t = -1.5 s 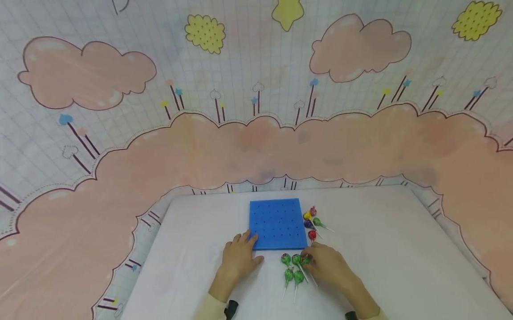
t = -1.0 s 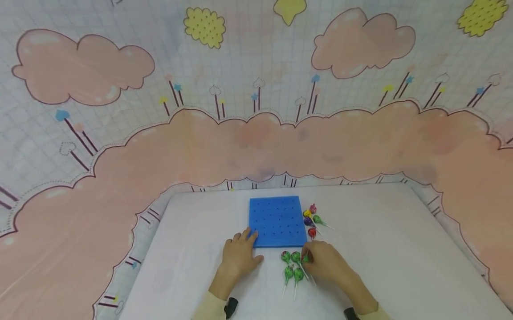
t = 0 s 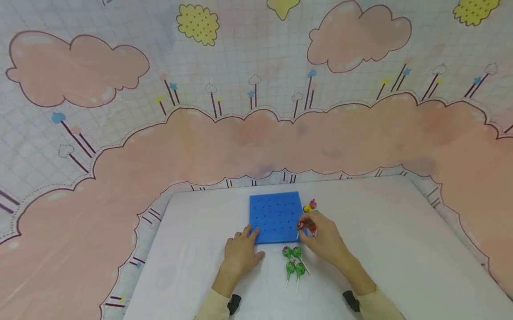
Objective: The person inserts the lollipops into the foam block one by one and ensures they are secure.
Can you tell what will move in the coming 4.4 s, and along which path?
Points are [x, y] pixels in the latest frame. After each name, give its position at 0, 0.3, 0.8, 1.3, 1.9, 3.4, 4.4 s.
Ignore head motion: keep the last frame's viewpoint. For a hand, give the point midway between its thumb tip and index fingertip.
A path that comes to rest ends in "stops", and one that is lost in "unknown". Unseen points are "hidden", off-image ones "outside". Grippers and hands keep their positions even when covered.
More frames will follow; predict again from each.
green-wrapped lollipop: [302, 226] [299, 222] [291, 221] [284, 221] [280, 221] [276, 223] [276, 224]
right hand: [294, 228] [290, 225] [284, 223] [278, 223] [274, 224] [270, 225] [269, 227]

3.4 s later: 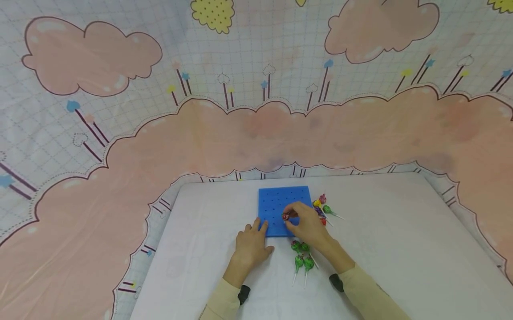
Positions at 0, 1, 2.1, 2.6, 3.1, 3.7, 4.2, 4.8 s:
right hand: [280, 219] [279, 221] [285, 218] [291, 227] [297, 235] [298, 247] stops

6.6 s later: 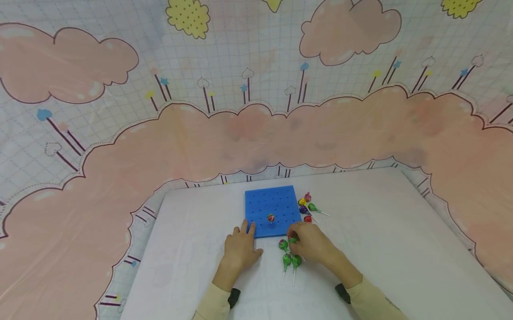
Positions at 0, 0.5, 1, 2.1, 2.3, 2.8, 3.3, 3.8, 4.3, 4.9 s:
green-wrapped lollipop: [293, 239] [293, 235] [292, 230] [290, 220] [289, 219] [288, 216] [285, 213] stops
right hand: [283, 242] [283, 239] [281, 233] [280, 224] [280, 222] [279, 220] [278, 216] [277, 215] stops

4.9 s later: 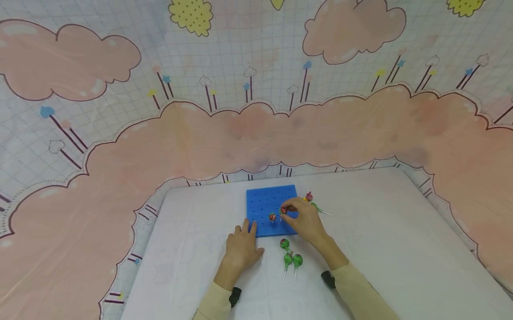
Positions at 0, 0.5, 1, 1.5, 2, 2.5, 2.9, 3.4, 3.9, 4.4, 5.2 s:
right hand: [276, 212] [275, 213] [274, 214] [273, 216] [273, 216] [273, 215] [274, 214] [274, 214] [276, 220] [276, 228] [276, 243]

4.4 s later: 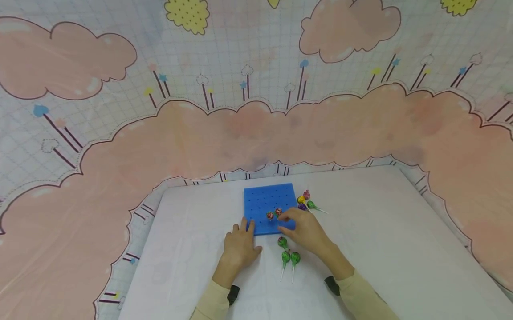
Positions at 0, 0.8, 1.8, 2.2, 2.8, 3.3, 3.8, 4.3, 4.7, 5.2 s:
green-wrapped lollipop: [282, 242] [282, 242] [284, 241] [285, 243] [286, 243] [286, 239] [287, 235] [287, 231] [287, 226] [287, 218]
right hand: [273, 226] [273, 241] [274, 245] [276, 246] [276, 246] [276, 245] [276, 240] [276, 235] [276, 230] [279, 222]

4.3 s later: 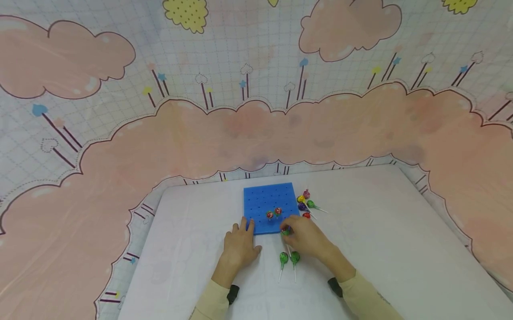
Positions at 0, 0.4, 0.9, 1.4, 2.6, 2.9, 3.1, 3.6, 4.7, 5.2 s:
green-wrapped lollipop: [287, 230] [287, 226] [287, 218] [288, 211] [287, 206] stops
right hand: [276, 234] [276, 229] [278, 221] [280, 216] [280, 208] stops

